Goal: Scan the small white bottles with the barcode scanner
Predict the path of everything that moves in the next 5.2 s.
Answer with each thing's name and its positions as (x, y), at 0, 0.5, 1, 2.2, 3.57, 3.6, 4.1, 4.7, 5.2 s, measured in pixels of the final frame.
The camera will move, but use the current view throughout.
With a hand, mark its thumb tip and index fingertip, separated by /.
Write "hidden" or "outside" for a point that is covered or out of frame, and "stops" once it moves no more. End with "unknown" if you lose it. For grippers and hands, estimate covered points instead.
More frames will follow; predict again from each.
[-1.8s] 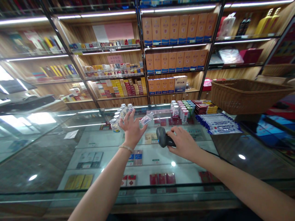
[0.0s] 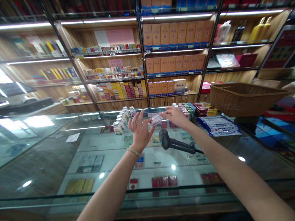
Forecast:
small white bottle with pink label: (156, 120) (158, 120) (158, 121) (178, 116) (178, 118) (178, 118) (178, 117) stops
left hand: (154, 125)/(151, 121) (155, 126)/(152, 119) (157, 126)/(156, 123) (178, 123)/(175, 119) (172, 121)/(175, 112) stops
right hand: (159, 115)/(162, 117) (160, 117)/(159, 114) (159, 119)/(155, 115) (179, 116)/(176, 114) (182, 122)/(180, 113) (182, 122)/(180, 113) (182, 121)/(181, 112) (181, 121)/(181, 111) (180, 123)/(179, 119)

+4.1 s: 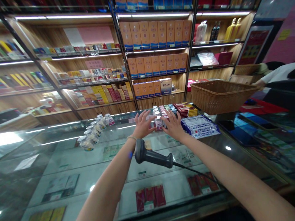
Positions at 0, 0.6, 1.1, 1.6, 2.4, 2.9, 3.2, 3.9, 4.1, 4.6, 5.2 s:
small white bottle with pink label: (110, 120) (110, 120) (110, 120) (110, 120) (110, 120) (110, 120) (110, 120) (110, 120) (110, 120) (110, 122) (117, 121)
right hand: (163, 127)/(161, 118) (162, 127)/(161, 116) (160, 130)/(159, 126) (160, 129)/(160, 124) (158, 133)/(154, 121) (158, 133)/(154, 123) (141, 126)/(137, 117) (110, 124)/(108, 115) (110, 124)/(107, 116) (108, 122)/(107, 118) (114, 120)/(115, 117)

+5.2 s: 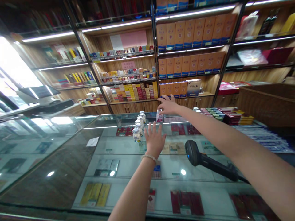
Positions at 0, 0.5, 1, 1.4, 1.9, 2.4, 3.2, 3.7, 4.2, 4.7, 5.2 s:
black handheld barcode scanner: (205, 160) (205, 160) (205, 160) (205, 160) (205, 160) (205, 160) (205, 160) (205, 160) (205, 160) (204, 151) (212, 167)
small white bottle with pink label: (159, 115) (175, 119) (177, 125) (177, 125) (180, 129) stops
left hand: (165, 134)/(161, 126) (171, 132)/(165, 125) (179, 135)/(172, 128) (176, 133)/(173, 129) (175, 134)/(173, 131) (176, 134)/(174, 132) (178, 136)/(173, 128) stops
right hand: (158, 114)/(158, 111) (173, 117)/(174, 114) (174, 116)/(181, 118) (178, 115)/(183, 120) (192, 128)/(186, 118) (194, 129)/(190, 125) (195, 130)/(192, 124) (195, 141)/(196, 124) (195, 167)/(198, 144) (207, 162)/(204, 151) (216, 185)/(209, 172)

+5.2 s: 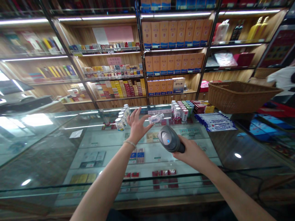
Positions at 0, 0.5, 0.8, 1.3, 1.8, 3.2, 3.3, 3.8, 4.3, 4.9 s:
black handheld barcode scanner: (173, 141) (174, 139) (176, 138) (185, 135) (187, 137) (188, 142) stops
small white bottle with pink label: (156, 118) (156, 118) (156, 118) (155, 118) (155, 119) (160, 119) (160, 119) (162, 119) (163, 120) (161, 116)
left hand: (152, 123)/(149, 118) (152, 124)/(149, 118) (152, 123)/(149, 118) (151, 123)/(149, 117) (152, 123)/(149, 118) (155, 123)/(153, 117) (156, 123)/(153, 117) (157, 121)/(155, 118) (163, 125)/(156, 114) (161, 122)/(157, 119)
right hand: (174, 153)/(172, 145) (175, 151)/(174, 146) (177, 149)/(174, 136) (189, 142)/(185, 133) (190, 143)/(186, 134) (169, 118)/(167, 112) (168, 120)/(167, 114) (168, 117)/(169, 116) (168, 114)/(170, 118) (170, 109)/(168, 111)

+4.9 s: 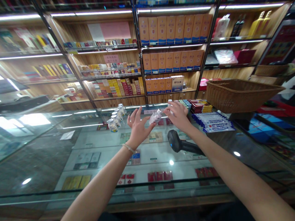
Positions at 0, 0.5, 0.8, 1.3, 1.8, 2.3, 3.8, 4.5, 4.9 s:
small white bottle with pink label: (155, 117) (157, 119) (160, 111) (174, 113) stops
left hand: (155, 123)/(151, 120) (156, 125)/(155, 122) (159, 118)/(157, 115) (171, 118)/(168, 116) (171, 121)/(170, 120) (171, 121)/(170, 121) (170, 122)/(171, 119) stops
right hand: (164, 110)/(163, 112) (161, 115)/(160, 112) (163, 109)/(163, 106) (175, 108)/(174, 106) (175, 115)/(174, 112) (176, 119)/(177, 109) stops

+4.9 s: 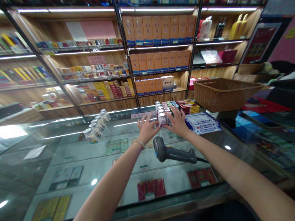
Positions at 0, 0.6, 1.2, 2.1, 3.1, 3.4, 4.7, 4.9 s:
left hand: (158, 128)/(158, 123) (155, 122)/(145, 111) (140, 118)/(133, 106) (101, 138)/(93, 125) (87, 145)/(78, 136) (93, 146)/(81, 138) (97, 145)/(92, 146) (100, 146)/(95, 146)
right hand: (165, 125)/(165, 114) (164, 124)/(164, 111) (158, 120)/(153, 109) (130, 131)/(125, 118) (100, 143)/(98, 130) (99, 140)/(93, 130) (97, 140)/(92, 136) (101, 140)/(95, 136)

